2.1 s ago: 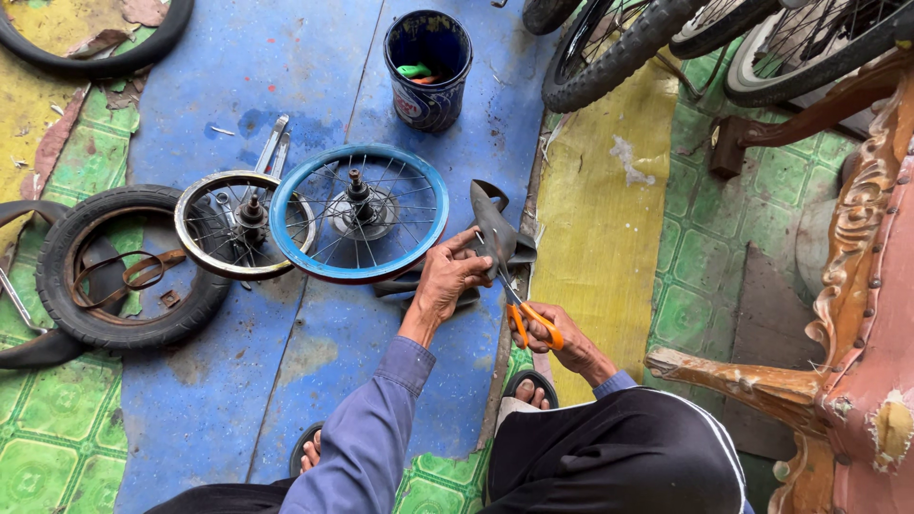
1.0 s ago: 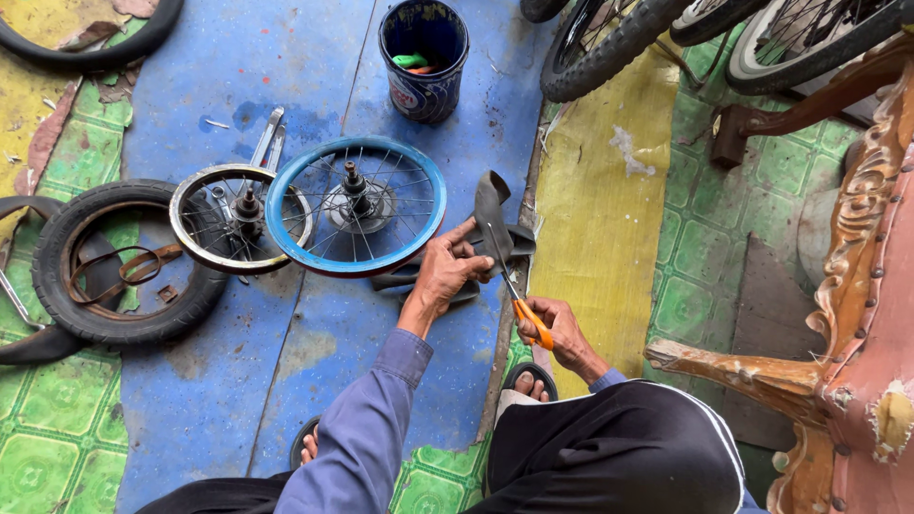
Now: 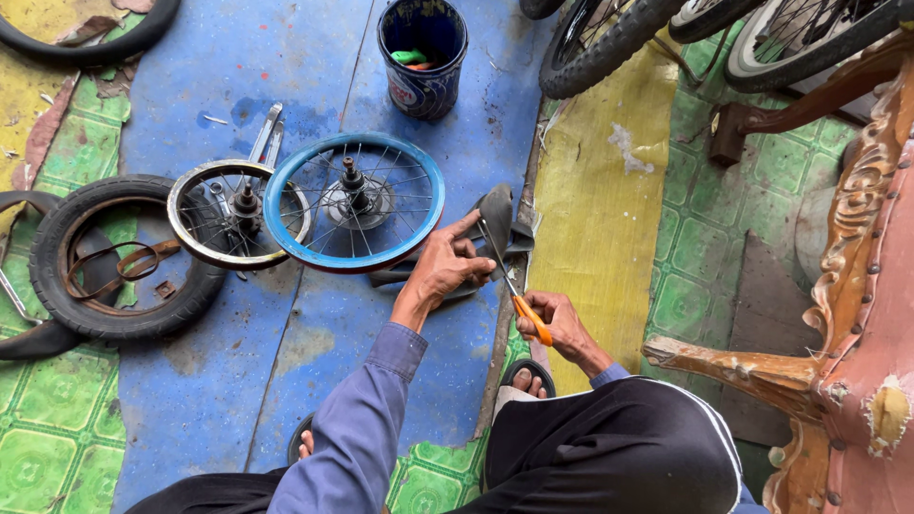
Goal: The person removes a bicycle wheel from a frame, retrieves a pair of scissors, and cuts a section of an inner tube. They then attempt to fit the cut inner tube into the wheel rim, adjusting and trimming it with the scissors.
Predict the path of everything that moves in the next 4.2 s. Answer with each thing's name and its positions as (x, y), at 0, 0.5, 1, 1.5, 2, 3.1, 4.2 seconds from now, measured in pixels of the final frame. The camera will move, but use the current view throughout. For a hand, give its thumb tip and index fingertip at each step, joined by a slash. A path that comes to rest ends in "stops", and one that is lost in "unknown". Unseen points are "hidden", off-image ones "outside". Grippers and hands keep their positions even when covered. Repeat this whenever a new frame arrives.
left hand: (490, 267)/(480, 214) (494, 271)/(481, 210) (497, 276)/(480, 207) (498, 279)/(482, 205) (499, 284)/(479, 206) (497, 256)/(496, 254) (493, 268)/(491, 269)

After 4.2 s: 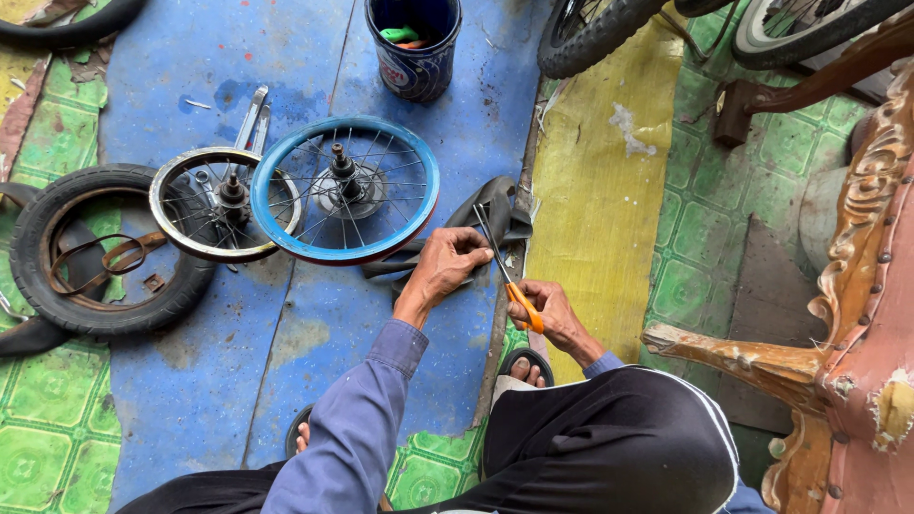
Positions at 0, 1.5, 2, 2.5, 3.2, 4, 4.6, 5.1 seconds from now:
orange-handled scissors: (511, 283) (548, 285) stops
black inner tube: (486, 221) (465, 235) (454, 229) (436, 205) (398, 212) (362, 176) (370, 186) (374, 206)
left hand: (489, 254)/(488, 255) (447, 228)/(442, 205) (450, 206)/(465, 206) (393, 193)/(404, 190) (333, 188)/(339, 185) (286, 177)/(271, 186) (288, 177)/(283, 185) (297, 190)/(292, 196)
right hand: (509, 309)/(512, 310) (472, 227)/(464, 217) (453, 222)/(449, 206) (459, 213)/(471, 194) (431, 220)/(442, 219) (408, 162)/(418, 152) (418, 189)/(426, 176) (419, 208)/(427, 192)

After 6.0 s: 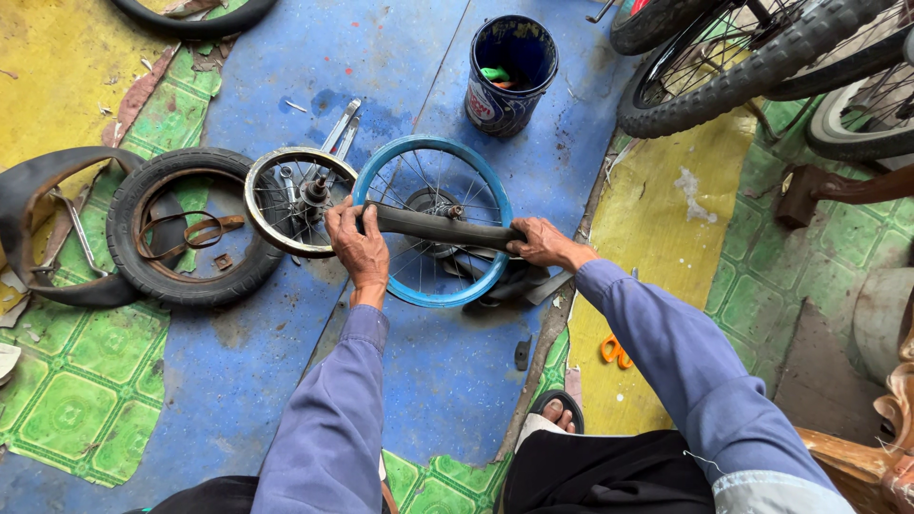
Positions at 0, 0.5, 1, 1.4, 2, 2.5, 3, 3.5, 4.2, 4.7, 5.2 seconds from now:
black inner tube: (446, 230) (445, 232) (438, 236) (438, 238) (437, 238) (435, 241) (438, 241) (439, 241) (440, 241) (439, 241) (480, 249)
left hand: (374, 200)/(367, 205) (374, 202)/(367, 205) (368, 212)/(358, 216) (365, 215)/(357, 219) (367, 215)/(357, 218) (364, 218)/(355, 221) (365, 218)/(356, 219) (365, 217)/(356, 219) (367, 217)/(357, 219) (367, 217)/(357, 219) (386, 216)/(378, 221)
right hand: (493, 245)/(498, 232) (487, 238)/(495, 241) (483, 227)/(485, 224) (490, 232)/(493, 230) (489, 231)/(490, 224) (489, 230)/(490, 222) (489, 236)/(491, 224) (490, 237)/(493, 226) (489, 237)/(493, 224) (489, 237)/(492, 226) (524, 262)/(519, 254)

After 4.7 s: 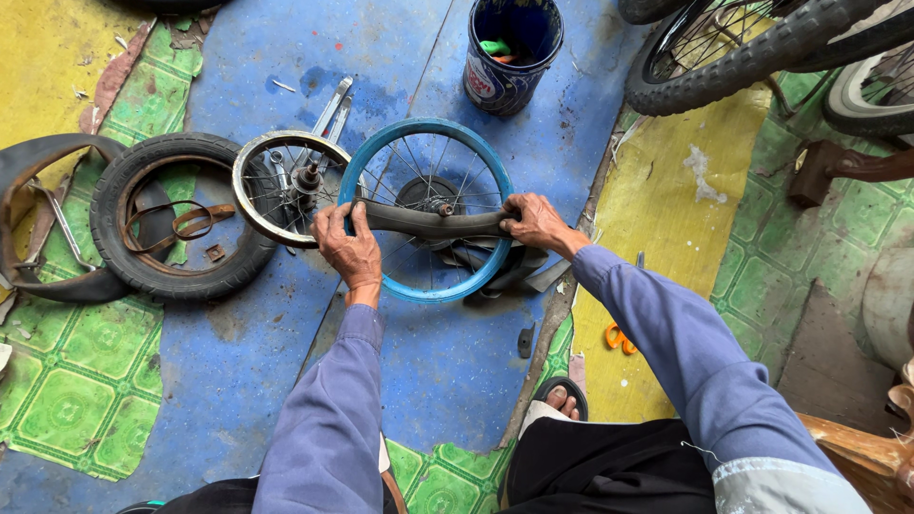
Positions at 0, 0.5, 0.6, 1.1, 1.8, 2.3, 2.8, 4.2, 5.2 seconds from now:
orange-handled scissors: (620, 336) (620, 336) (620, 336) (620, 336) (620, 336) (620, 336) (635, 312) (632, 303) (700, 203)
black inner tube: (438, 226) (481, 234) (492, 235) (588, 239) (592, 267) (583, 264) (582, 248) (551, 236) (606, 263)
blue-rimmed spoked wheel: (427, 210) (432, 204) (430, 197) (419, 193) stops
left hand: (362, 202)/(352, 204) (382, 201)/(374, 206) (391, 200)/(383, 208) (559, 231)/(554, 236) (588, 253)/(588, 267) (593, 261)/(598, 257) (587, 259)/(586, 216) (546, 199)/(549, 177) (611, 328)/(633, 293)
right hand: (490, 221)/(493, 209) (527, 247)/(522, 238) (541, 250)/(531, 241) (626, 223)/(615, 220) (619, 242)/(623, 240) (612, 246)/(610, 255) (623, 331)/(639, 332) (629, 332)/(625, 319) (647, 256)/(652, 234)

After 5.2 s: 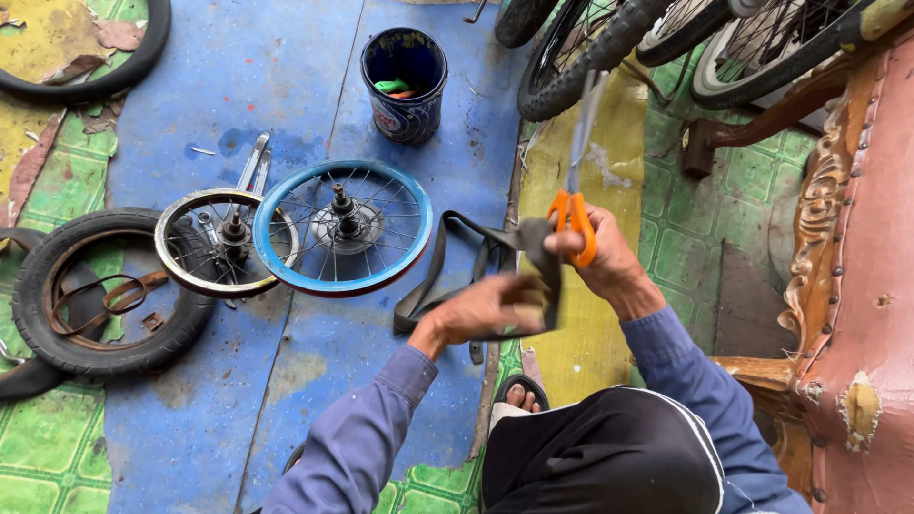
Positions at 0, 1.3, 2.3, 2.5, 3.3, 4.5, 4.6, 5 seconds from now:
orange-handled scissors: (574, 186) (545, 233) (560, 206) (561, 188) (559, 143) (518, 249) (520, 259) (498, 294)
black inner tube: (521, 257) (475, 266) (507, 231) (512, 230) (508, 219) (465, 216) (465, 216) (453, 195)
left hand: (536, 315)/(553, 280) (407, 223)/(408, 221) (491, 221)/(510, 204) (494, 231)/(510, 208) (521, 243)/(518, 226) (445, 197)/(452, 181) (437, 191)/(449, 182) (417, 189)/(427, 176)
right hand: (553, 243)/(555, 223) (529, 265)/(548, 258) (535, 249)/(546, 239) (533, 233)/(548, 222) (523, 183)/(539, 182) (522, 290)/(531, 279) (523, 301)/(531, 288) (507, 337)/(507, 322)

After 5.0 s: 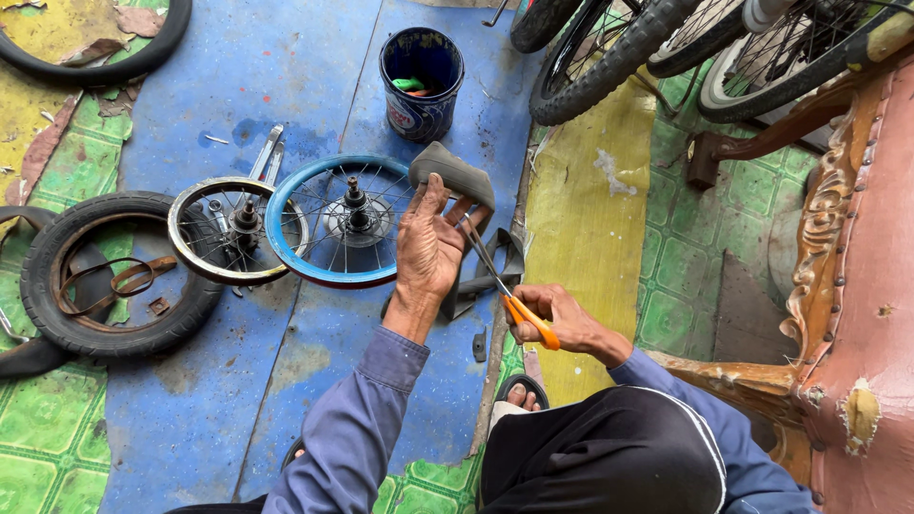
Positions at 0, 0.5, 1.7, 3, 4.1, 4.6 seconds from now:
orange-handled scissors: (507, 293) (507, 247) (507, 249) (507, 256) stops
left hand: (433, 185)/(444, 173) (450, 202)/(459, 191) (475, 213)/(466, 201) (474, 211)/(471, 203) (462, 201)/(469, 205) (460, 199)/(463, 208)
right hand: (514, 335)/(513, 321) (515, 285)/(495, 279) (513, 284)/(493, 274) (498, 288)/(499, 288) (530, 287)/(519, 300) (532, 282)/(515, 298)

